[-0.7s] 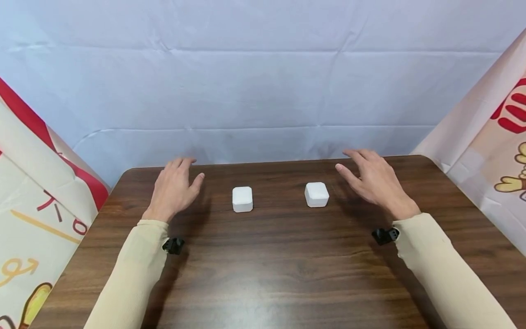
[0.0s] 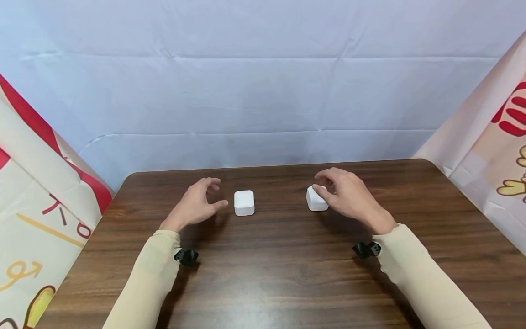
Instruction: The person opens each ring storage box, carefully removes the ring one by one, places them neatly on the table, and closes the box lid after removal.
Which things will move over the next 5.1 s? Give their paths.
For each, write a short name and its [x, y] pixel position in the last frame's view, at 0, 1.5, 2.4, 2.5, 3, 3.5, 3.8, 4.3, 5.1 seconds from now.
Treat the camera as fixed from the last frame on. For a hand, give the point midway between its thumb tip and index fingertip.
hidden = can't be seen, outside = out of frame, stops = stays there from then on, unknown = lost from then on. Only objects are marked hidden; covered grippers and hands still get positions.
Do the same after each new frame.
left hand: [230, 191] [248, 206] stops
right hand: [320, 184] [265, 200] [259, 201] [259, 201] [258, 201] [255, 201] stops

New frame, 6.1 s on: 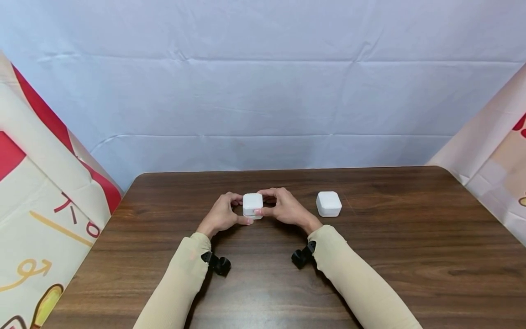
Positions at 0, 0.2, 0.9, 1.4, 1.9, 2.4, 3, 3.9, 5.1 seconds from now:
right hand: [259, 204] [260, 203] [260, 201] [260, 200] [261, 198] [261, 196] [262, 195] stops

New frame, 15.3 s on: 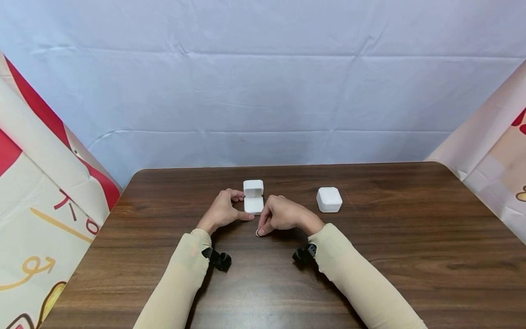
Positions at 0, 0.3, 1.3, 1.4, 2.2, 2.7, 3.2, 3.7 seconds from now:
right hand: [266, 233] [265, 233] [266, 232] [266, 232] [266, 232] [268, 228] [272, 213] [272, 199]

